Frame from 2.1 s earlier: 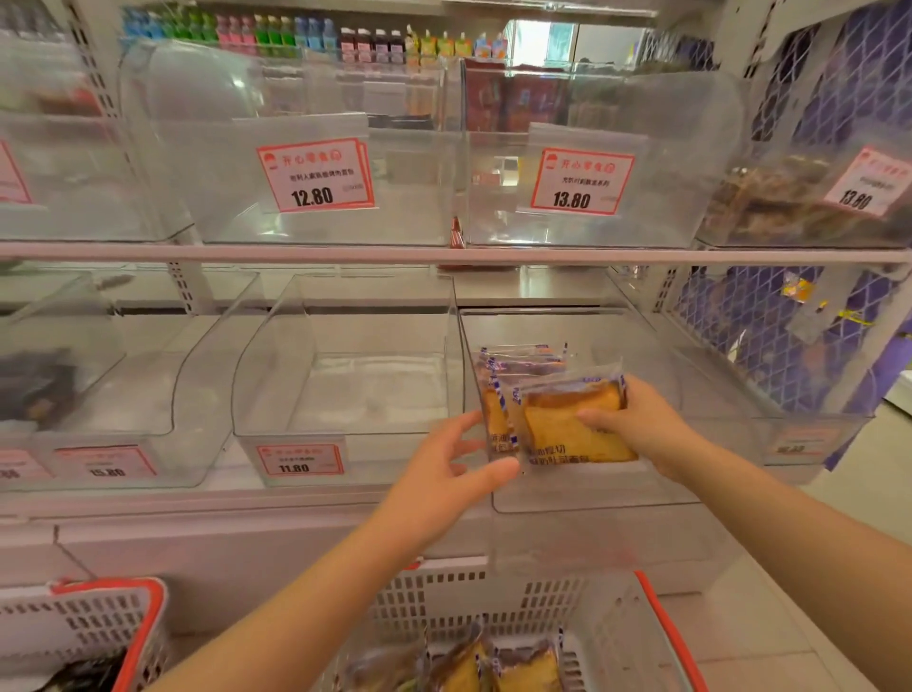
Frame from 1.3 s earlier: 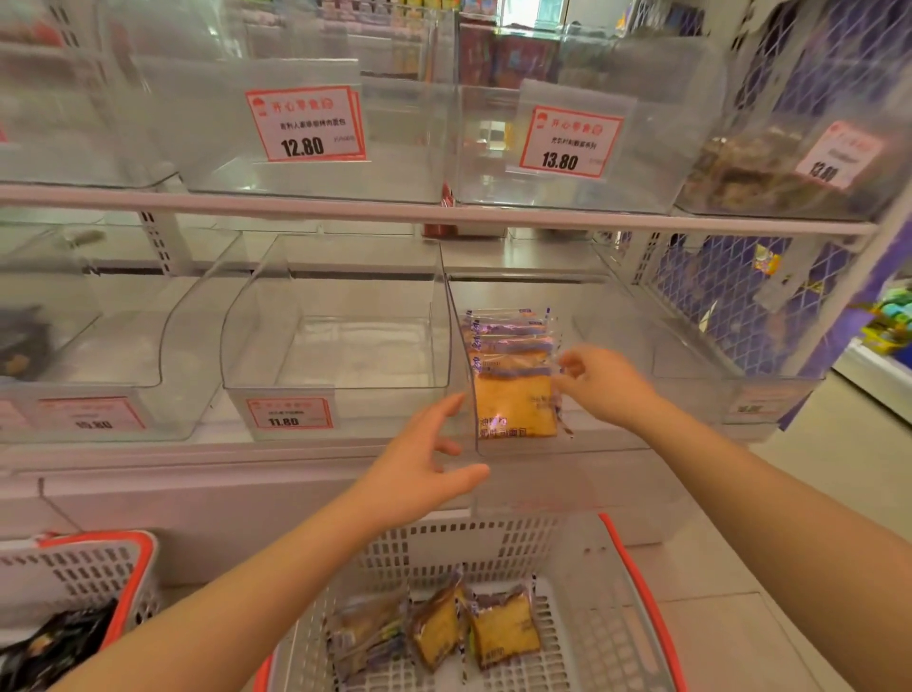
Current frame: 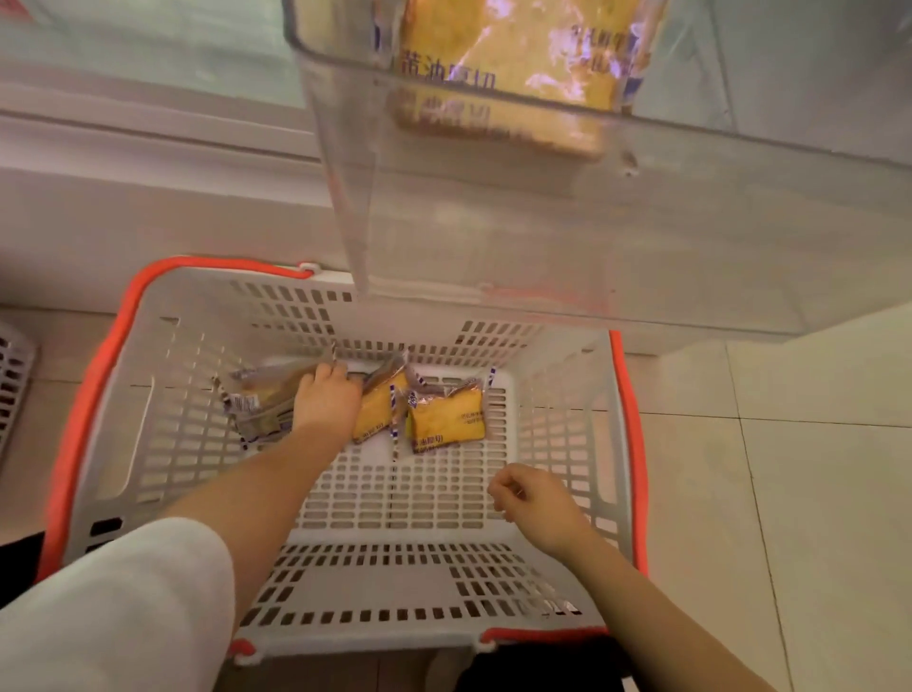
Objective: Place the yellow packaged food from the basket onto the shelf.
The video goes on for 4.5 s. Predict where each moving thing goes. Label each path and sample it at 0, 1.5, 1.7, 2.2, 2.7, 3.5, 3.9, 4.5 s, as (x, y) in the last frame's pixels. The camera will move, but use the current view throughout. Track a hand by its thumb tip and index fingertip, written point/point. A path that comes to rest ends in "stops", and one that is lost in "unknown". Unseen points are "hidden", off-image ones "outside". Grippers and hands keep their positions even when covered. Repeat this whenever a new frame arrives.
yellow toast packet: (370, 404) (404, 461) (394, 443) (470, 408) (384, 345) (573, 104) (537, 89) (525, 31)
left hand: (348, 397)/(352, 378) (345, 442)/(368, 366) (321, 426)/(322, 352) (325, 378)/(301, 328) unknown
right hand: (491, 484)/(491, 497) (495, 474)/(518, 490) (495, 389)/(522, 417) (679, 331)/(693, 364) (503, 420)/(532, 175) (608, 97)/(644, 82) (578, 97)/(647, 89) (367, 454)/(367, 446)

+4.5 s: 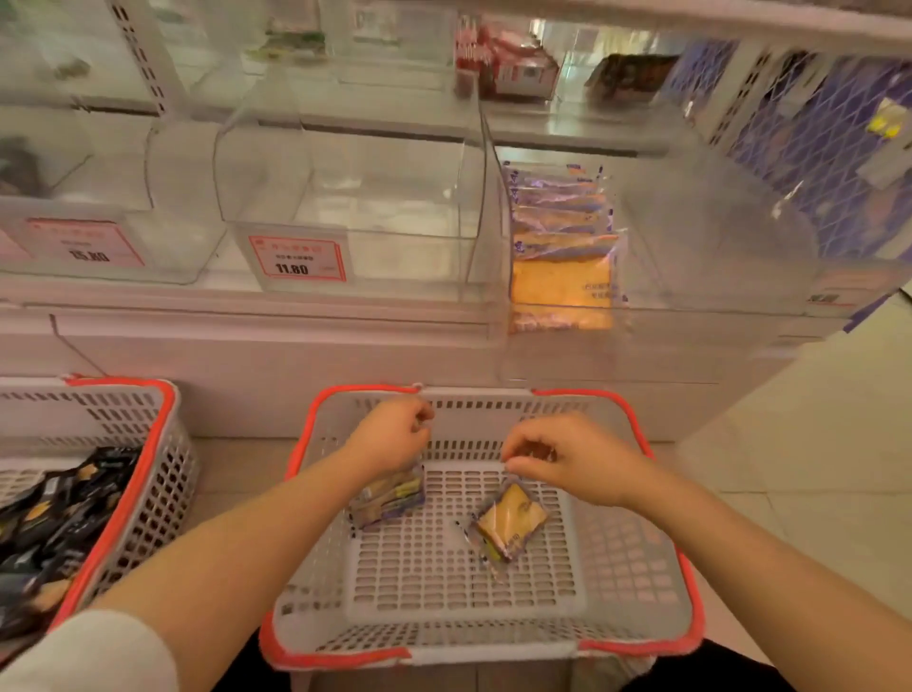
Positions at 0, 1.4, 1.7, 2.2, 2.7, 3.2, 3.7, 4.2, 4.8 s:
yellow toast packet: (388, 495) (431, 505) (475, 499) (484, 477) (512, 525) (534, 346) (554, 338) (605, 273) (578, 318)
left hand: (424, 423)/(430, 418) (444, 492)/(449, 500) (429, 459)/(444, 477) (424, 441)/(427, 437) (487, 512)/(503, 446) (479, 343)/(471, 326) (439, 299)/(440, 320) (488, 211)/(506, 236) (531, 340)/(512, 259)
right hand: (502, 463)/(498, 463) (442, 568)/(440, 498) (500, 490)/(503, 487) (524, 484)/(517, 478) (491, 506)/(492, 462) (600, 377)/(584, 377) (668, 333)/(671, 364) (642, 290)/(648, 267) (606, 313)/(629, 303)

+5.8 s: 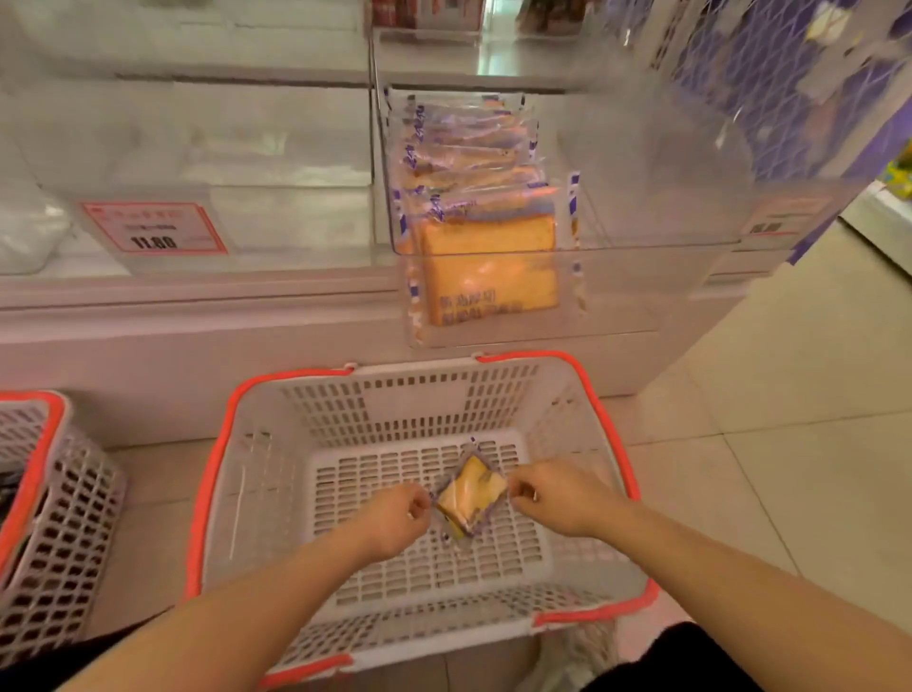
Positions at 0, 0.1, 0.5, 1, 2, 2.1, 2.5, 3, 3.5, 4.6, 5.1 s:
yellow toast packet: (489, 260) (489, 260) (489, 260) (489, 260) (489, 260) (489, 260) (489, 260) (489, 260) (489, 260) (427, 254) (412, 219)
yellow toast packet: (470, 492) (470, 492) (469, 486) (450, 525) (470, 484) (471, 487) (482, 409) (528, 265) (658, 122) (516, 249) (511, 203)
left hand: (428, 512)/(430, 505) (425, 532)/(428, 529) (374, 570)/(377, 569) (411, 528)/(395, 519) (424, 496)/(430, 471) (426, 491)/(430, 477) (373, 378)/(425, 403) (380, 206)/(409, 272) (475, 80)/(496, 59) (504, 256)/(491, 204) (484, 207)/(506, 118)
right hand: (514, 494)/(521, 499) (506, 507)/(520, 520) (473, 514)/(444, 487) (447, 559)/(431, 485) (541, 440)/(545, 456) (541, 446)/(540, 460) (569, 385)/(575, 447) (649, 245)/(643, 232) (685, 146)/(711, 74) (534, 282)/(521, 245) (535, 221)/(534, 162)

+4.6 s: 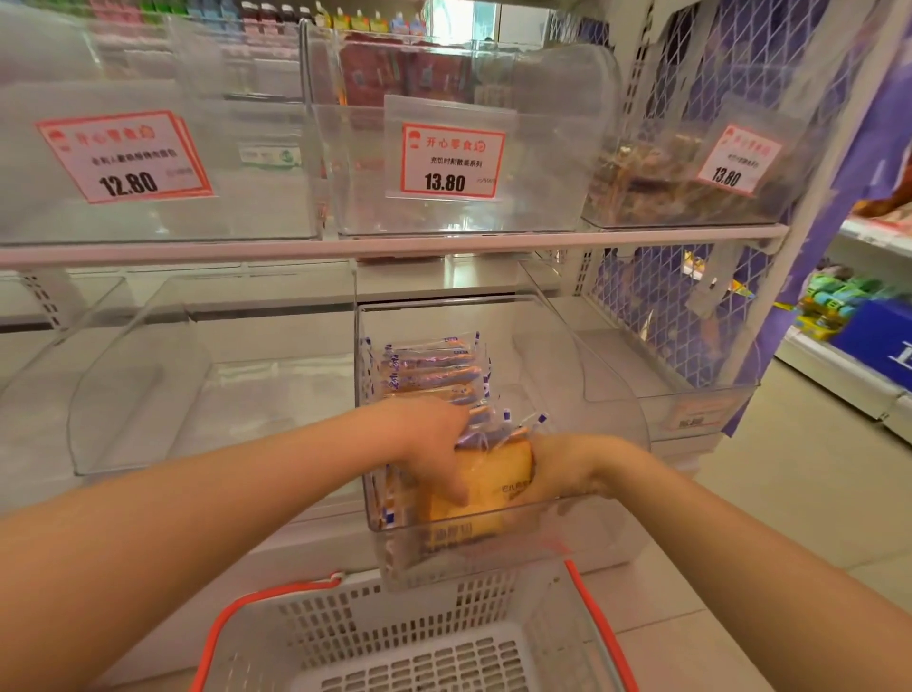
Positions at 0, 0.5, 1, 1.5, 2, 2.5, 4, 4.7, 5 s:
yellow toast packet: (406, 492) (393, 464) (451, 408) (444, 398) (427, 409) (423, 391) stops
yellow toast packet: (480, 482) (472, 448) (448, 473) (432, 460) (432, 451) stops
left hand: (470, 497)/(456, 445) (450, 452)/(462, 383) (450, 461)/(456, 361) (428, 458)/(469, 360) (458, 418)/(464, 361) (390, 368)/(391, 372) (395, 326)/(409, 325) (390, 331)/(391, 323) (395, 359)/(392, 355)
right hand: (498, 513)/(486, 471) (493, 458)/(487, 408) (479, 467)/(459, 426) (448, 440)/(445, 395) (455, 328)/(434, 352) (473, 358)/(469, 357) (486, 327)/(481, 323) (478, 319)/(484, 324) (478, 348)/(472, 347)

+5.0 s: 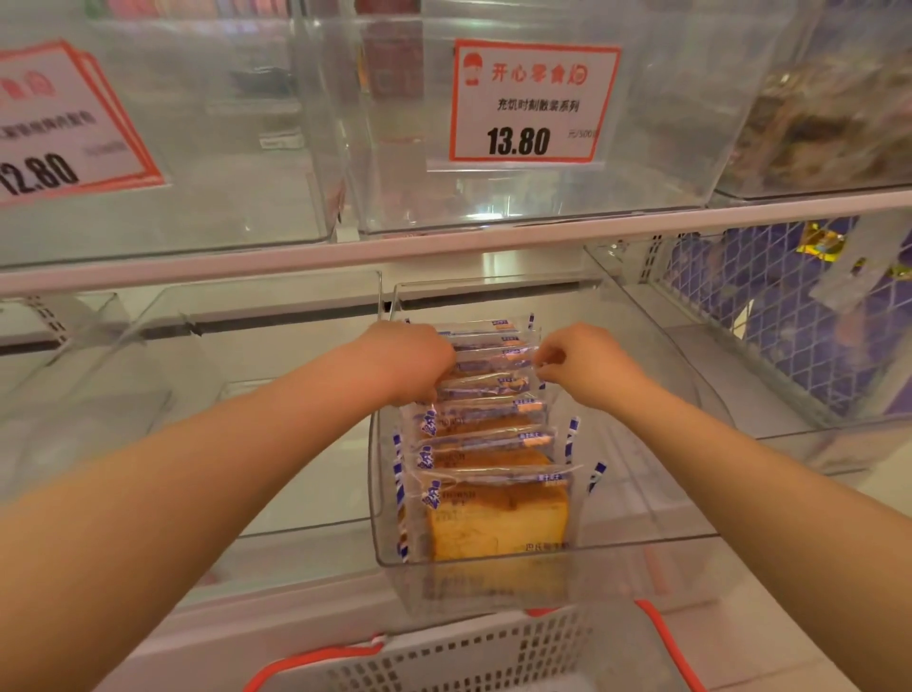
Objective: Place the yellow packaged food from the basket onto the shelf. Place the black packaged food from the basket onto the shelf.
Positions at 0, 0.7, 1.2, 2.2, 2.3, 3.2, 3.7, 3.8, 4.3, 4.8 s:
clear plastic shelf bin: (549, 449) (549, 449) (534, 421) stops
white shopping basket with orange handles: (477, 659) (477, 659) (477, 659) (477, 659) outside outside outside outside stops
left hand: (436, 386)/(432, 381) (465, 472)/(441, 480) (447, 504)/(439, 485) outside outside outside outside outside outside outside
right hand: (540, 367)/(531, 365) (533, 529)/(538, 534) (554, 482)/(566, 465) outside outside outside outside outside outside outside

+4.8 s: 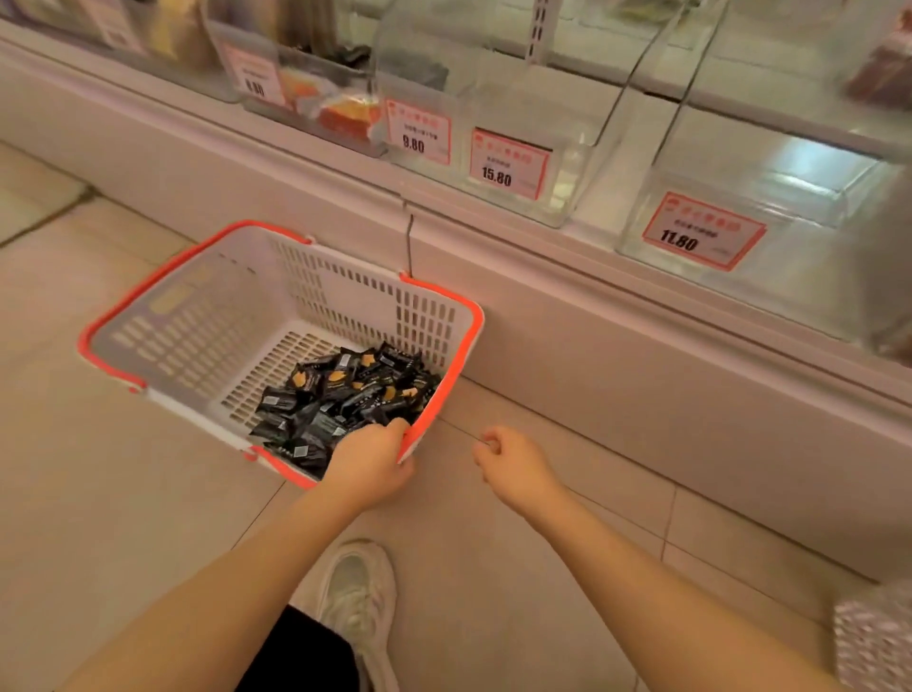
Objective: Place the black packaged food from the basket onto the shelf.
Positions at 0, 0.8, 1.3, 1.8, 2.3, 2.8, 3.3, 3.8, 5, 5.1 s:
white shopping basket with orange handles: (292, 357) (549, 510) (578, 531) (685, 571) (723, 600) (750, 575) stops
clear plastic bin with 11.80 price tag: (777, 185) (777, 185) (777, 185) (777, 185) (777, 185) (777, 185) (788, 178) (764, 251) (636, 292) (636, 292)
small black snack packet: hidden hidden hidden hidden hidden hidden hidden hidden (801, 682) (853, 675)
left hand: (407, 449)/(403, 433) (580, 563)/(582, 549) (466, 639)/(478, 595) (595, 674)/(580, 627) (621, 657)/(609, 629) (747, 297)/(757, 277) (744, 206)/(748, 187) (765, 290)/(767, 262) (711, 691)/(699, 650) outside/(710, 662)
right hand: (474, 442)/(473, 440) (785, 647)/(772, 630) outside/(569, 665) outside outside (902, 327)/(899, 274) (871, 241)/(882, 245) outside (776, 681)/(786, 652) (818, 681)/(821, 662)

